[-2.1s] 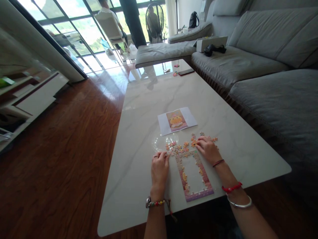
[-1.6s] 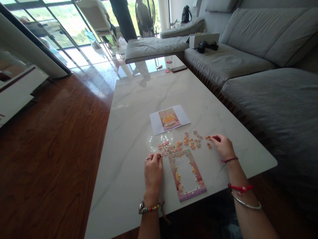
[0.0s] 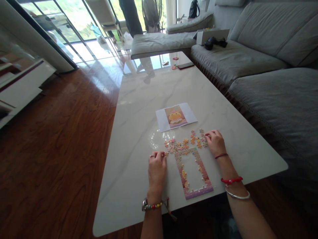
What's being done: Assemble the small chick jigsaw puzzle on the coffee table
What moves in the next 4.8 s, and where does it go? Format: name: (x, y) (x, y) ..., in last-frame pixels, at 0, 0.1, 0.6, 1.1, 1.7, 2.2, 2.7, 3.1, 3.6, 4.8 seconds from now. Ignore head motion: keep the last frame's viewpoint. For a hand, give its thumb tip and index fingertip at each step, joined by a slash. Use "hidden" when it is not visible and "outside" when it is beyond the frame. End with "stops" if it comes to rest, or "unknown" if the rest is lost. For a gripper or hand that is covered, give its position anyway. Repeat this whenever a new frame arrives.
left hand: (165, 156)/(166, 155) (164, 156)/(166, 155) (165, 156)/(165, 152) (174, 154)/(175, 150) (183, 156)/(183, 154) (177, 153)/(177, 149) (156, 150)/(156, 157) (151, 149)/(150, 146) (149, 150)/(150, 145) (157, 151)/(160, 146)
right hand: (207, 136)/(205, 136) (207, 136)/(205, 136) (205, 136)/(204, 136) (191, 149)/(190, 149) (193, 148)/(193, 148) (217, 137)/(218, 137) (219, 135)/(218, 136) (200, 135)/(199, 135) (214, 131)/(213, 131) (175, 144)/(173, 140)

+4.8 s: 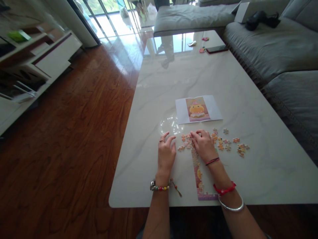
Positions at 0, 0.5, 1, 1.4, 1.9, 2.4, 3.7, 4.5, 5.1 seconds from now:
pink puzzle piece: (191, 135) (199, 133) stops
left hand: (173, 143)/(176, 138) (178, 145)/(180, 138) (174, 144)/(174, 143) (174, 140)/(175, 138) (173, 139)/(174, 136) (174, 138)/(174, 136) (176, 138)/(176, 135) (175, 140)/(175, 136) (181, 144)/(178, 143)
right hand: (192, 139)/(190, 134) (200, 134)/(201, 131) (232, 132)/(229, 130) (236, 136)/(233, 135) (241, 136)/(238, 135) (243, 136)/(240, 135) (209, 136)/(208, 133) (240, 132)/(237, 129) (242, 142)/(242, 140)

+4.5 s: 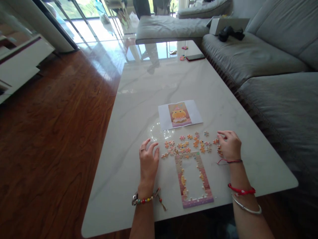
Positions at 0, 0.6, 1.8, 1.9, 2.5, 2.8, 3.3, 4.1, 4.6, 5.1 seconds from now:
gray-blue puzzle piece: (206, 133) (206, 133) (206, 133) (206, 133) (206, 133) (206, 133) (206, 133) (206, 133) (205, 133) (193, 164)
left hand: (158, 148)/(159, 144) (165, 152)/(163, 150) (168, 156)/(169, 155) (168, 156)/(169, 155) (163, 150)/(164, 149) (164, 151)/(164, 150) (165, 151)/(166, 150) (165, 150)/(165, 147) (162, 152)/(164, 149) (193, 165)/(192, 159)
right hand: (219, 134)/(217, 132) (223, 143)/(222, 141) (218, 151)/(215, 147) (218, 151)/(215, 147) (215, 143)/(211, 137) (214, 142)/(211, 140) (215, 142)/(213, 143) (210, 136)/(208, 128) (206, 137)/(204, 132) (196, 166)/(192, 156)

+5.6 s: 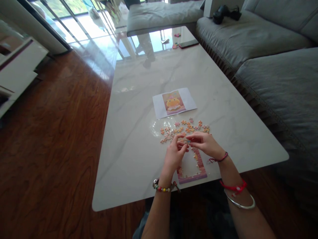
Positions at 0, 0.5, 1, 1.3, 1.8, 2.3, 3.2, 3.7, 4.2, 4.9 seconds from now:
left hand: (188, 146)/(186, 141) (186, 143)/(186, 142) (187, 142)/(187, 140) (189, 143)/(188, 141) (184, 143)/(188, 141) (186, 143)/(189, 145) (159, 135)/(155, 130) (149, 133)/(149, 129) stops
right hand: (189, 144)/(185, 139) (196, 139)/(190, 137) (193, 142)/(187, 142) (191, 143)/(186, 143) (189, 142)/(186, 143) (193, 144)/(187, 141) (218, 128)/(213, 126) (213, 121)/(209, 119) (214, 118)/(210, 116) (203, 135)/(202, 133)

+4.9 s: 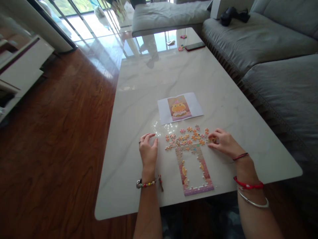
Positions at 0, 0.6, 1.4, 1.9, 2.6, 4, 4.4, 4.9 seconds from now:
pale pastel puzzle piece: (209, 143) (187, 153) (182, 153) (183, 154) (185, 151) hidden hidden hidden
left hand: (156, 139)/(155, 135) (174, 152)/(177, 147) (180, 157)/(184, 154) (181, 159)/(186, 155) (180, 153)/(186, 153) (160, 147)/(160, 142) (165, 145)/(166, 141) (172, 144)/(172, 142)
right hand: (209, 144)/(209, 141) (188, 155)/(187, 151) (185, 155)/(184, 154) (189, 158)/(183, 156) (196, 153)/(188, 150) (228, 141)/(227, 140) (226, 140)/(223, 139) (225, 140)/(223, 140)

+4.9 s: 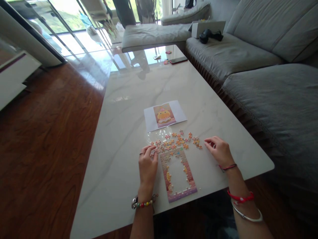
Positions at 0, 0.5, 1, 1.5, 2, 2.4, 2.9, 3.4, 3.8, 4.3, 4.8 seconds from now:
left hand: (156, 151)/(157, 149) (154, 153)/(156, 149) (151, 154)/(154, 150) (148, 155)/(150, 151) (147, 155)/(150, 151) (148, 155)/(150, 151) (149, 155)/(151, 150) (148, 154)/(150, 151) (148, 154)/(150, 150) (148, 154)/(149, 148) (148, 153)/(148, 147)
right hand: (206, 143)/(204, 143) (201, 144)/(201, 144) (194, 146)/(194, 145) (186, 148)/(185, 147) (188, 146)/(188, 146) (190, 146)/(190, 145) (191, 146)/(190, 146) (189, 146)/(189, 146) (189, 146)/(189, 145) (191, 144)/(189, 139) (193, 142)/(191, 134)

